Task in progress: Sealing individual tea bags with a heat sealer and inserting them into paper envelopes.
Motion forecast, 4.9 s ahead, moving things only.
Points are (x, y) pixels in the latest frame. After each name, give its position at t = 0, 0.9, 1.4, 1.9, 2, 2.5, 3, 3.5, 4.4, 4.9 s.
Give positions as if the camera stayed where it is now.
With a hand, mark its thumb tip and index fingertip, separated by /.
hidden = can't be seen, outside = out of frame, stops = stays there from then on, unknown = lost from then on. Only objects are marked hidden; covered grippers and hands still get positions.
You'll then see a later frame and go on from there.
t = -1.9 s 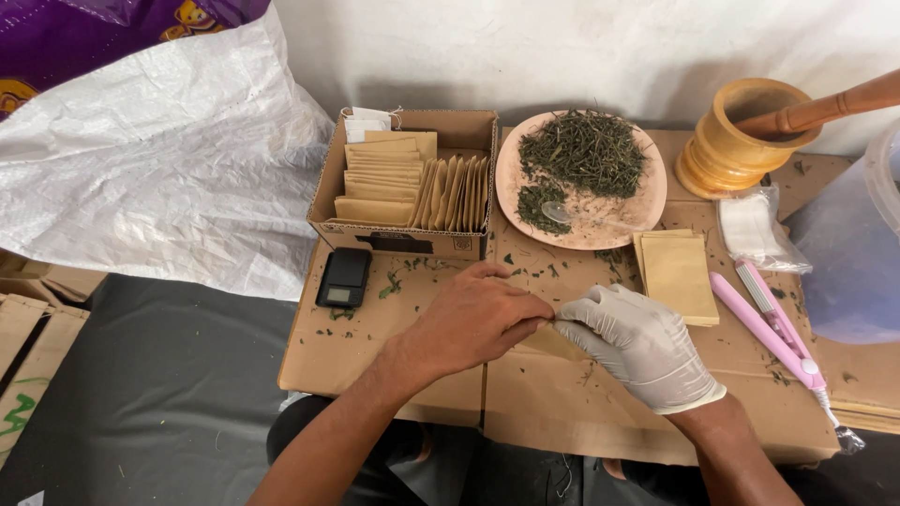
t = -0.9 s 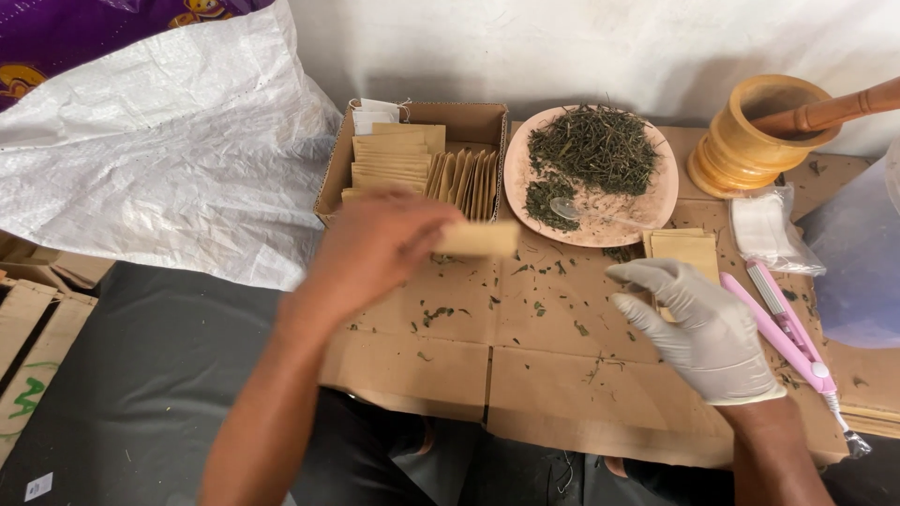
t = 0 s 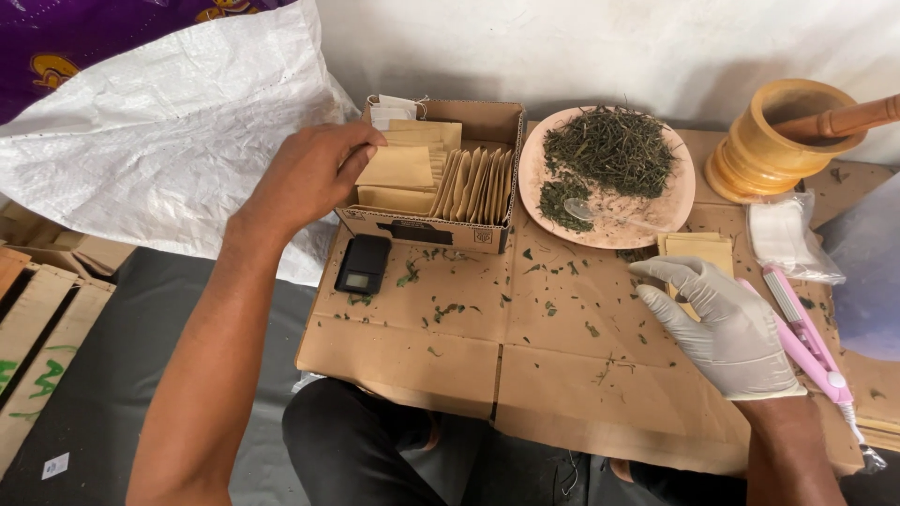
brown paper envelope: (395, 167) (396, 192) (396, 202) (399, 207) (401, 205) hidden hidden hidden hidden hidden
row of brown paper envelopes: (411, 146) (411, 146) (411, 146) (411, 146) (411, 146) (415, 173) (414, 179) (418, 191) stops
left hand: (366, 153)/(379, 149) (368, 185)/(376, 178) (374, 200)/(383, 192) (388, 205)/(393, 196) (391, 188)/(394, 182) (430, 130)/(440, 130) (437, 139)/(423, 150) (427, 177)/(420, 169) (423, 164)/(423, 159) (426, 172)/(425, 165)
right hand: (647, 300)/(643, 275) (640, 302)/(636, 275) (635, 304)/(629, 275) (628, 302)/(624, 279) (620, 307)/(613, 288) (606, 318)/(598, 309) stops

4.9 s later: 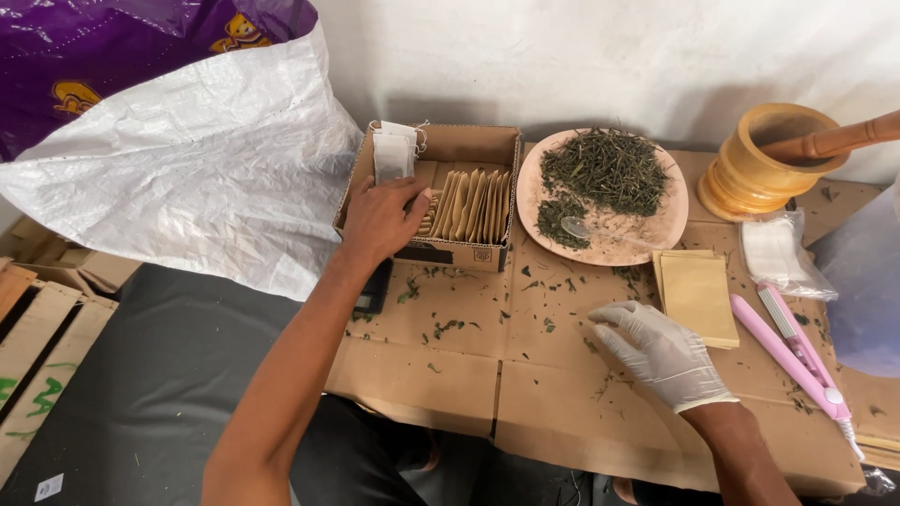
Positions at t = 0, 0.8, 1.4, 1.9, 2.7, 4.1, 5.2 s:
left hand: (428, 192)/(427, 185) (426, 201)/(429, 191) (424, 188)/(425, 189) (436, 174)/(420, 185) (427, 160)/(418, 181) (385, 155)/(391, 154) (396, 168)/(398, 154)

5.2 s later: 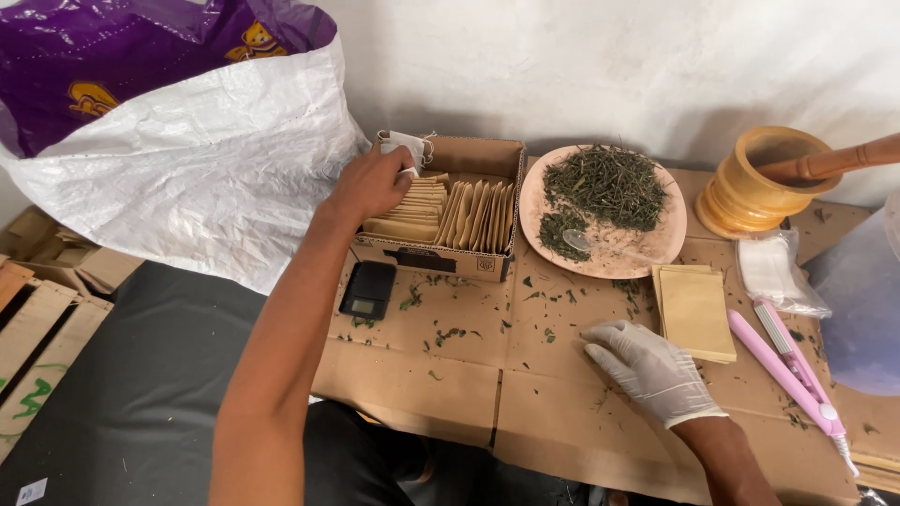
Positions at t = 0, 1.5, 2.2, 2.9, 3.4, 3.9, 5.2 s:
white tea bag with string: hidden hidden hidden (423, 194) (418, 177) (419, 174) (615, 334)
left hand: (403, 178)/(405, 166) (420, 185)/(426, 185) (420, 185)/(424, 187) (412, 185)/(413, 187) (406, 176)/(414, 175) (411, 170)/(414, 170) (617, 308)/(635, 287)
right hand: (594, 354)/(590, 341) (592, 351)/(588, 338) (592, 354)/(586, 341) (592, 353)/(589, 340) (592, 353)/(588, 340) (591, 353)/(588, 341) (620, 321)/(622, 318)

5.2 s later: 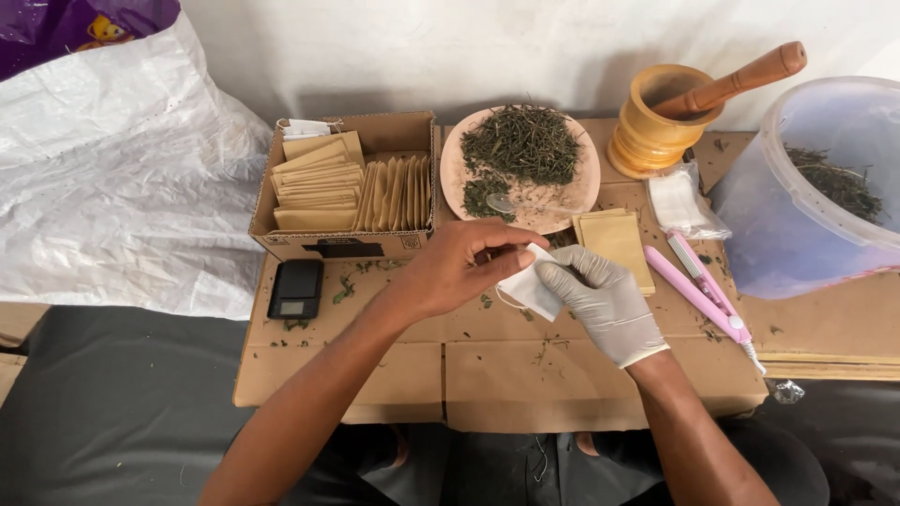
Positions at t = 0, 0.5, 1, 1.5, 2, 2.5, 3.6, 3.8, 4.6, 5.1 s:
white tea bag with string: (533, 285) (537, 275) (538, 279) (545, 271) (511, 292) (464, 283) (470, 297) (469, 300) (475, 313) (475, 312)
pink heat sealer: (697, 288) (697, 288) (697, 288) (697, 288) (697, 288) (697, 288) (667, 304) (569, 302) (512, 308) (511, 308)
left hand: (527, 261)/(543, 237) (488, 265)/(498, 247) (483, 270)/(489, 274) (524, 344)/(530, 320) (499, 311)/(492, 264) (454, 302)/(448, 244) (457, 314)/(458, 252) (456, 316)/(456, 257) (461, 320)/(470, 271) (464, 321)/(471, 271)
right hand: (538, 272)/(541, 269) (540, 260)/(545, 266) (538, 264)/(546, 269) (553, 256)/(557, 262) (518, 275)/(522, 280) (722, 283)/(746, 259) (666, 348)/(665, 285) (570, 341)/(573, 293) (514, 335)/(512, 302) (513, 332)/(512, 301)

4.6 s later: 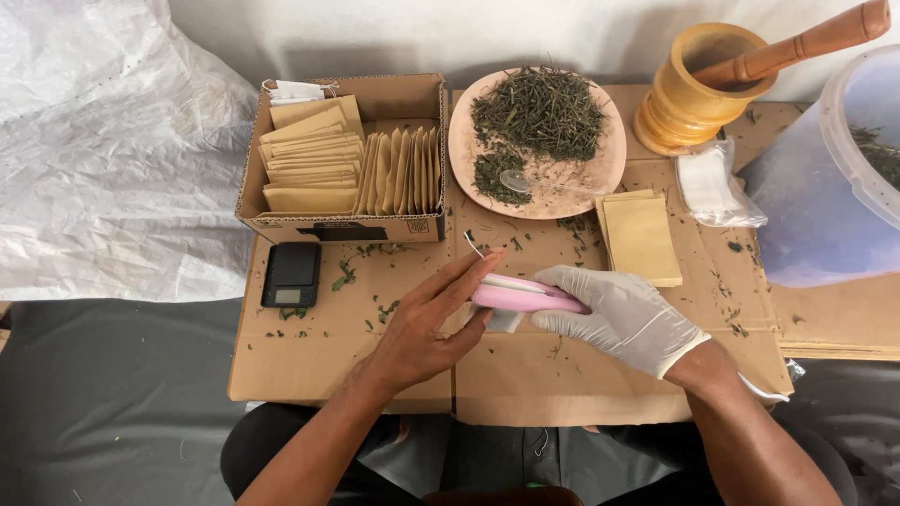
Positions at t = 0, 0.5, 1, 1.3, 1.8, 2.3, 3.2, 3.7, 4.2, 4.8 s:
pink heat sealer: (539, 297) (538, 295) (533, 304) (528, 308) (529, 307) (530, 305) (528, 299) (528, 297) (525, 286) (526, 271)
left hand: (484, 309)/(498, 258) (487, 311)/(499, 258) (500, 336)/(498, 268) (497, 333)/(497, 278) (495, 334)/(497, 281) (491, 331)/(494, 287) (487, 322)/(494, 290) (486, 316)/(495, 288) (481, 301)/(494, 278) (480, 283)/(498, 257)
right hand: (540, 325)/(536, 288) (539, 322)/(536, 286) (546, 331)/(537, 291) (541, 333)/(529, 292) (532, 324)/(518, 286) (532, 316)/(521, 280) (530, 308)/(516, 276) (528, 300)/(514, 270) (528, 287)/(512, 259) (531, 268)/(514, 243)

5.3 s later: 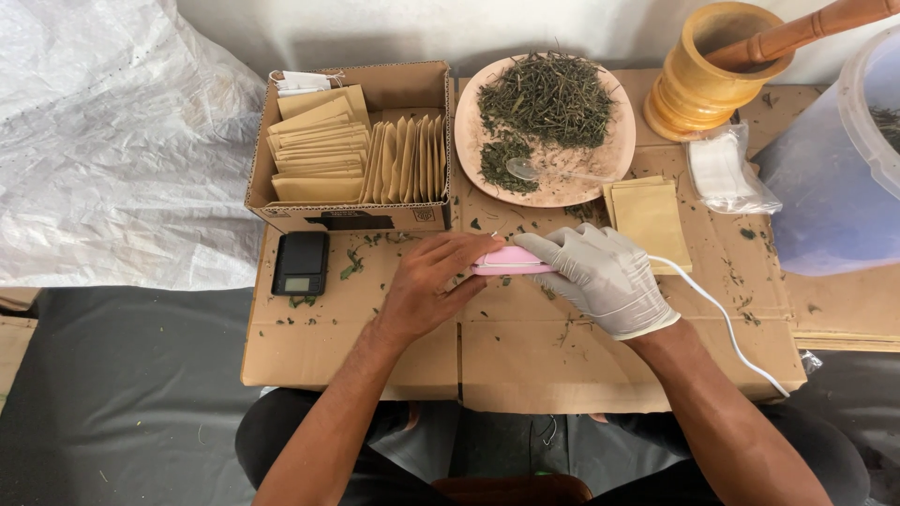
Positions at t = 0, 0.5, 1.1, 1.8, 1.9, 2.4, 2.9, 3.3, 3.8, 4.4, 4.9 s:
white tea bag with string: hidden (487, 261) (492, 263) (492, 266) (493, 267) (496, 267) (482, 252) (477, 256) (478, 259) (470, 261) (467, 260)
pink heat sealer: (529, 261) (526, 259) (525, 254) (526, 259) (527, 260) (534, 265) (718, 199) (758, 222) (741, 245) (749, 249) (756, 253)
left hand: (489, 275)/(501, 239) (497, 272)/(458, 192) (491, 267)/(495, 264) (502, 277)/(500, 268) (502, 277)/(500, 268) (506, 275)/(505, 269) (481, 267)/(484, 247) (480, 267)/(483, 252) (483, 273)/(485, 256) (480, 267)/(475, 247) (476, 266)/(471, 246)
right hand: (533, 265)/(520, 235) (520, 288)/(524, 249) (532, 268)/(520, 249) (532, 273)/(521, 252) (532, 273)/(520, 252) (531, 281)/(527, 250) (709, 235)/(737, 186) (747, 248)/(770, 217) (726, 266)/(755, 238) (665, 284)/(663, 241) (668, 277)/(661, 246)

